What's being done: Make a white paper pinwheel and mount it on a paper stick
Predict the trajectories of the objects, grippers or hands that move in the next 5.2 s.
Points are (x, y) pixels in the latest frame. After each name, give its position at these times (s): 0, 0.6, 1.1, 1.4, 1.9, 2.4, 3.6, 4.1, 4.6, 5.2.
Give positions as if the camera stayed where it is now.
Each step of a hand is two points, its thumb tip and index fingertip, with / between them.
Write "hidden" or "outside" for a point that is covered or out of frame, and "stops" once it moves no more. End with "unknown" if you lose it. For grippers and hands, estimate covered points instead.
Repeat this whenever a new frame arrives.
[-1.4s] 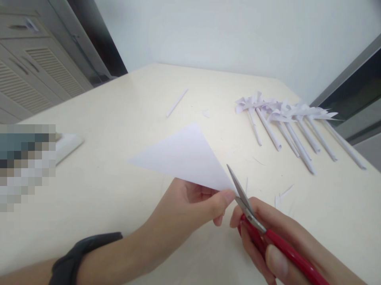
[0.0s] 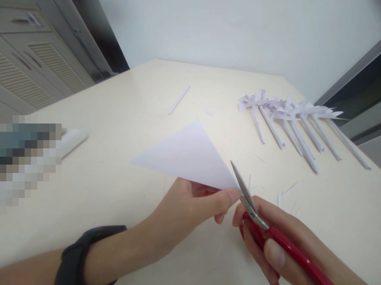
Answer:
white folded paper sheet: (190, 156) (191, 157) (192, 159) (191, 161) (217, 174) (229, 202) (231, 200) (229, 195) (248, 182) (246, 188)
red-handled scissors: (262, 228) (261, 227) (260, 225) (268, 215) (282, 198) (282, 197) (284, 187) (278, 168) (267, 192) (273, 193)
left hand: (239, 192)/(230, 204) (240, 195)/(230, 207) (242, 195)/(234, 207) (241, 194)/(229, 209) (263, 239)/(248, 239) outside/(277, 257) (259, 232)/(257, 204) (260, 231)/(258, 228) (257, 233)/(257, 201) (260, 236)/(254, 199)
right hand: (268, 254)/(244, 237) (245, 234)/(244, 238) (252, 227)/(244, 236) unknown

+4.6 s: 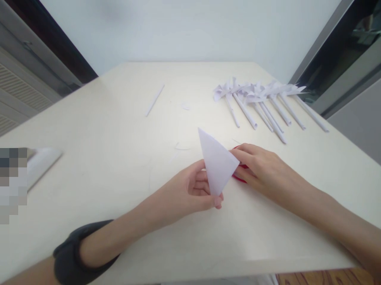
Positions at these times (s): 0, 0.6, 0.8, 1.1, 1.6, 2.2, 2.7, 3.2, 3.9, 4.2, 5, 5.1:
white folded paper sheet: (217, 162) (218, 168) (218, 167) (220, 165) (236, 175) (230, 172) (224, 176) (217, 182) (214, 184) (214, 184) (224, 187) (223, 184)
red-handled scissors: (239, 169) (236, 155) stops
left hand: (227, 201)/(228, 177) (229, 203)/(226, 176) (228, 203)/(227, 175) (228, 204)/(227, 175) (214, 203)/(231, 213) (218, 183)/(231, 193) (224, 199)/(224, 206) (226, 217)/(230, 201) (230, 208)/(237, 191) (227, 208)/(232, 194) (225, 189)/(217, 211) (225, 188)/(217, 208)
right hand: (235, 165)/(229, 168) (236, 156)/(226, 166) (232, 165)/(226, 166) (237, 167)/(226, 157) (230, 169)/(225, 166) (230, 164)/(231, 164) (235, 169)/(229, 168) (237, 178)/(208, 164) (223, 213)/(198, 170) (226, 193)/(203, 166) (221, 193)/(216, 176) (220, 192)/(218, 180)

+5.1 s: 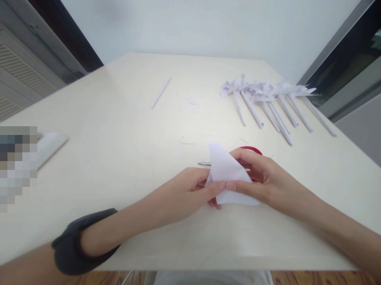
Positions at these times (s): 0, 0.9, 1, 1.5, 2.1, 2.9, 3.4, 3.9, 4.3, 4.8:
white folded paper sheet: (229, 180) (236, 164) (236, 164) (235, 167) (235, 168) (236, 171) (235, 167) (236, 169) (237, 170) (242, 162)
left hand: (230, 183)/(221, 203) (220, 175)/(223, 184) (221, 179)/(223, 187) (225, 185)/(228, 196) (224, 180)/(220, 197) (224, 183)/(224, 200) (225, 184)/(222, 198) (218, 185)/(224, 198) (216, 186)/(224, 200) (227, 188)/(225, 191)
right hand: (226, 186)/(224, 175) (235, 156)/(239, 170) (235, 156)/(239, 172) (232, 158)/(239, 179) (226, 176)/(230, 180) (229, 173)/(235, 187) (227, 182)/(231, 183) (228, 175)/(235, 186) (229, 173)/(236, 188) (230, 166)/(236, 178)

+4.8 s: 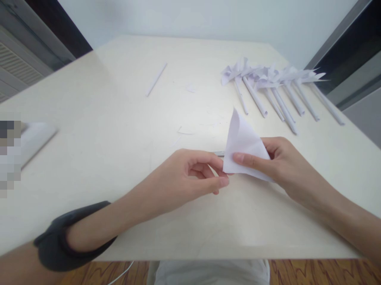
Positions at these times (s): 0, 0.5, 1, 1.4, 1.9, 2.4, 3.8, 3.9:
white folded paper sheet: (244, 152) (247, 164) (230, 179) (227, 182) (227, 182) (230, 174) (229, 176) (233, 172)
left hand: (228, 180)/(225, 183) (214, 152)/(213, 159) (216, 162)/(218, 170) (222, 163)/(223, 169) (224, 164)/(224, 166) (217, 166)/(226, 167) (214, 165)/(226, 162) (214, 165)/(223, 161)
right hand: (232, 157)/(237, 169) (224, 182)/(218, 175) (231, 168)/(236, 169) (229, 164)/(234, 174) (229, 166)/(233, 175) (232, 161)/(236, 167) (235, 157)/(240, 165) (240, 153)/(245, 160)

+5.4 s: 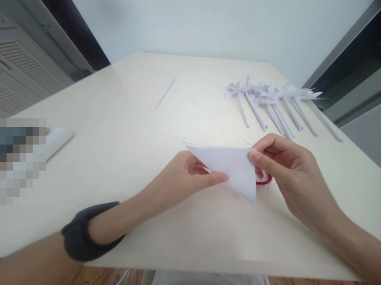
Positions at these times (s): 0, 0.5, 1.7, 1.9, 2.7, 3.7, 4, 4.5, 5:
white folded paper sheet: (232, 166) (221, 162) (220, 162) (221, 162) (222, 159) (226, 150) (227, 148) (232, 140) (236, 136)
left hand: (231, 172)/(235, 164) (219, 161)/(222, 161) (217, 163)/(220, 162) (217, 162)/(220, 164) (215, 161)/(210, 169) (217, 157)/(209, 169) (218, 156)/(211, 167) (218, 159)/(215, 165) (217, 159)/(215, 163)
right hand: (250, 152)/(256, 162) (241, 160)/(243, 169) (241, 160)/(244, 171) (240, 161)/(246, 172) (243, 160)/(250, 169) (249, 153)/(256, 164) (252, 148)/(258, 161) (258, 145)/(262, 159) (262, 141)/(269, 157)

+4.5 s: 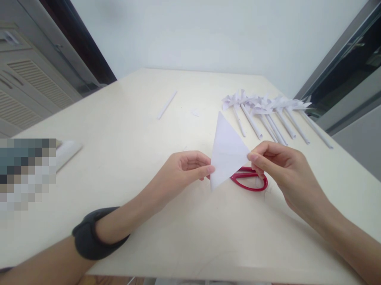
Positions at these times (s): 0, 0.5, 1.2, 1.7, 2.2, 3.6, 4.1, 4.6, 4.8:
white folded paper sheet: (227, 150) (231, 147) (235, 143) (233, 144) (234, 143) (212, 170) (211, 174) (205, 179) (206, 178)
left hand: (216, 167)/(213, 173) (215, 168)/(213, 172) (217, 173)/(215, 174) (218, 174)/(215, 178) (218, 173)/(214, 176) (206, 153)/(211, 164) (203, 148)/(205, 160) (194, 148)/(198, 161) (187, 145)/(197, 160)
right hand: (250, 154)/(255, 167) (254, 151)/(260, 165) (258, 148)/(261, 160) (256, 149)/(262, 162) (255, 149)/(260, 162) (233, 172)/(240, 184) (232, 175)/(240, 189) (230, 184)/(239, 196) (236, 183)/(241, 193)

